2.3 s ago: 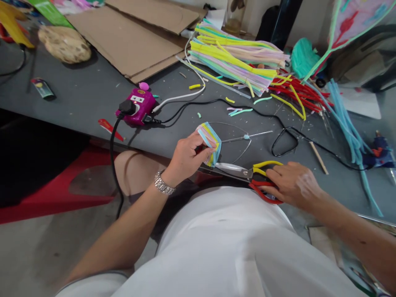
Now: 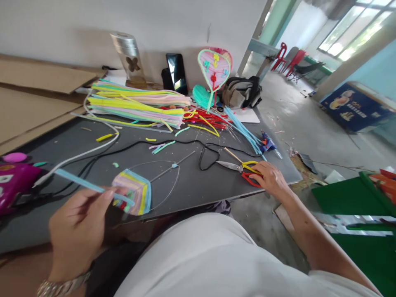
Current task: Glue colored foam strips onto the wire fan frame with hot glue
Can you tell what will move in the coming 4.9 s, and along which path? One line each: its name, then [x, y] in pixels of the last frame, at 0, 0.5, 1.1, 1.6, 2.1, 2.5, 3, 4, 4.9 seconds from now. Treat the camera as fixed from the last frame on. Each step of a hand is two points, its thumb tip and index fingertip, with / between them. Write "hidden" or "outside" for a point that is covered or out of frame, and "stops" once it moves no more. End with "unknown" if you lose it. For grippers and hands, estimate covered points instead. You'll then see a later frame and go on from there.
wire fan frame with rainbow stripes: [142, 187] [142, 187] [142, 187] [142, 187] [143, 192] [144, 191] [139, 189] [139, 189] [120, 151]
large scissors with red and yellow handles: [241, 169] [251, 167] stops
short light blue fuzzy strip: [94, 187] [116, 198] [145, 211] [149, 179] [152, 179] [153, 180] [155, 170] hidden hidden
right hand: [251, 175]/[251, 172] [261, 175]/[264, 175] [124, 203]/[145, 199] [133, 172]/[140, 170] [139, 171]/[140, 172] [140, 170]/[139, 172] [148, 158]/[146, 161] [185, 158]/[186, 162] [149, 207]/[162, 202]

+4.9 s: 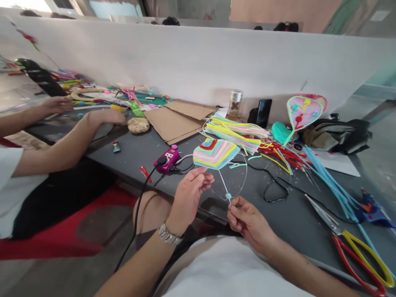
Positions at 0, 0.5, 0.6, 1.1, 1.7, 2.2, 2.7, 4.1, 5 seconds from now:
wire fan frame with rainbow stripes: [218, 160] [211, 189] [213, 191] [214, 188] [215, 187] [214, 186] [213, 185] [213, 188] [212, 188]
left hand: [204, 174]/[205, 171] [191, 199]/[188, 207] [195, 197]/[196, 199] [209, 194]/[210, 191] [209, 195]/[212, 191] [207, 196]/[215, 191] [207, 198]/[216, 190] [209, 205]/[214, 195] [210, 205]/[214, 194]
right hand: [231, 207]/[234, 209] [242, 222]/[242, 229] [246, 221]/[247, 227] [217, 185]/[215, 187] [219, 182]/[217, 185] [219, 189]/[216, 190] [219, 191]/[216, 189] [226, 192]/[216, 192] [226, 194]/[215, 192]

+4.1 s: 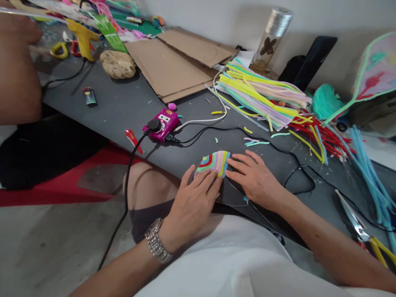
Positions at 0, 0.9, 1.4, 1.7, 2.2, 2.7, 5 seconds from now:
left hand: [216, 191]/[223, 179] [218, 191]/[223, 178] [217, 190]/[223, 178] [214, 189]/[223, 179] [214, 189]/[223, 180] [202, 189]/[214, 177] [193, 193]/[198, 197]
right hand: [239, 177]/[226, 174] [238, 178]/[224, 174] [234, 181]/[224, 175] [240, 174]/[228, 172] [229, 183]/[224, 181] [339, 133]/[331, 133] outside

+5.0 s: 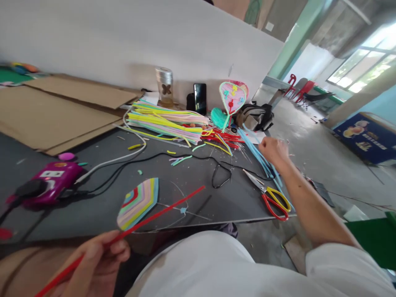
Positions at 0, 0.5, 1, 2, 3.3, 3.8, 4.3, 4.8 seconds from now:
wire fan frame with rainbow stripes: [148, 203] [148, 203] [148, 203] [138, 172] [146, 171] [148, 174] stops
long red fuzzy strip: [127, 233] [142, 245] [187, 206] [167, 186] [171, 191] [176, 188] [177, 183] [178, 178]
left hand: [98, 237]/[113, 238] [132, 245]/[149, 238] [131, 258]/[136, 263] [109, 217]/[122, 204] [115, 190]/[123, 180] [110, 187]/[123, 181] [109, 187]/[122, 183] [107, 188]/[119, 184]
right hand: [261, 145]/[260, 149] [141, 241]/[135, 244] [154, 241]/[158, 250] [165, 187]/[169, 194] [146, 191]/[140, 194] [159, 191]/[150, 193] [162, 186]/[154, 192] [159, 184]/[154, 189]

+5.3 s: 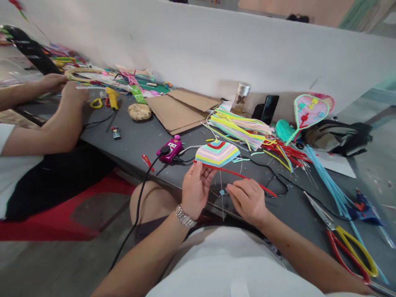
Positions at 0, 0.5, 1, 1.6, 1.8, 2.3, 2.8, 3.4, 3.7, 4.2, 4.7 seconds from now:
wire fan frame with rainbow stripes: [219, 158] [229, 163] [228, 162] [228, 160] [229, 160] [234, 164] [232, 166] [229, 168] stops
long red fuzzy strip: [238, 174] [250, 176] [254, 179] [257, 179] [246, 171] [255, 177] [255, 181] [243, 182] [241, 183] [244, 188] [246, 187]
left hand: [203, 159]/[206, 159] [215, 164]/[216, 166] [213, 163]/[210, 165] [210, 159]/[210, 162] [210, 159]/[210, 162] [215, 164]/[215, 168] [214, 165]/[214, 167] [213, 165]/[212, 170] stops
right hand: [232, 186]/[229, 186] [239, 175]/[233, 175] [238, 176]/[232, 176] [233, 184]/[228, 183] [234, 185]/[231, 183] [238, 176]/[236, 176] [238, 178]/[234, 179] [235, 179]/[231, 182] [233, 182]/[231, 182] stops

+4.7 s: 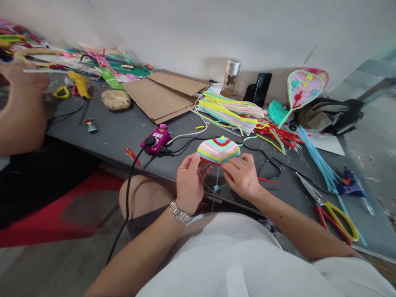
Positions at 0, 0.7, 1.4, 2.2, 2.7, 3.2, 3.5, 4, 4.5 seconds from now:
wire fan frame with rainbow stripes: [219, 156] [217, 155] [217, 156] [222, 151] [223, 151] [221, 148] [223, 149] stops
long red fuzzy strip: [239, 173] [239, 165] [256, 156] [244, 152] [257, 153] [249, 145] [258, 141] [262, 145] [281, 144]
left hand: [202, 153]/[201, 158] [198, 152]/[197, 156] [202, 153]/[200, 158] [200, 152]/[200, 156] [201, 151]/[202, 158] [199, 151]/[201, 162] [202, 155]/[200, 153] [203, 156]/[198, 157] [197, 148]/[191, 148]
right hand: [226, 167]/[224, 172] [224, 165]/[223, 172] [223, 168]/[225, 172] [222, 160]/[223, 167] [220, 163]/[224, 167] [223, 158]/[225, 166] [224, 158]/[230, 165] [226, 159]/[231, 166] [225, 161]/[227, 167]

